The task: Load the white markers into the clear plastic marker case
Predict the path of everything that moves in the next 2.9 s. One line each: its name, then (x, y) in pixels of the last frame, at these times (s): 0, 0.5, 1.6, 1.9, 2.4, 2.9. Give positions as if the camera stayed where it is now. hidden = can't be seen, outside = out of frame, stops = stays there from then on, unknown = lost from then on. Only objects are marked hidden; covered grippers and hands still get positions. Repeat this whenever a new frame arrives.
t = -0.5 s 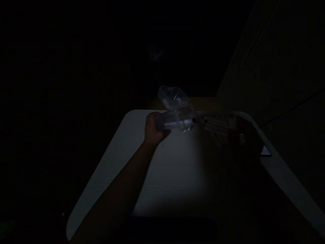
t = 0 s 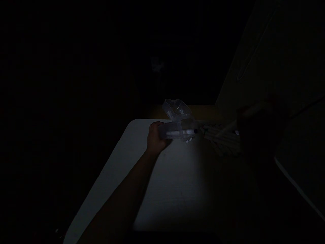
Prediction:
white marker: (240, 121) hidden (197, 131) (188, 133) (184, 133) (184, 134)

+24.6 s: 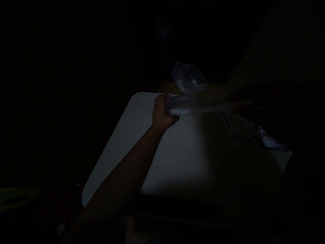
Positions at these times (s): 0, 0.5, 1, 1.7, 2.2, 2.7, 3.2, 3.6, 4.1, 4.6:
white marker: hidden hidden hidden (199, 113) (193, 114) (190, 114) (188, 114) stops

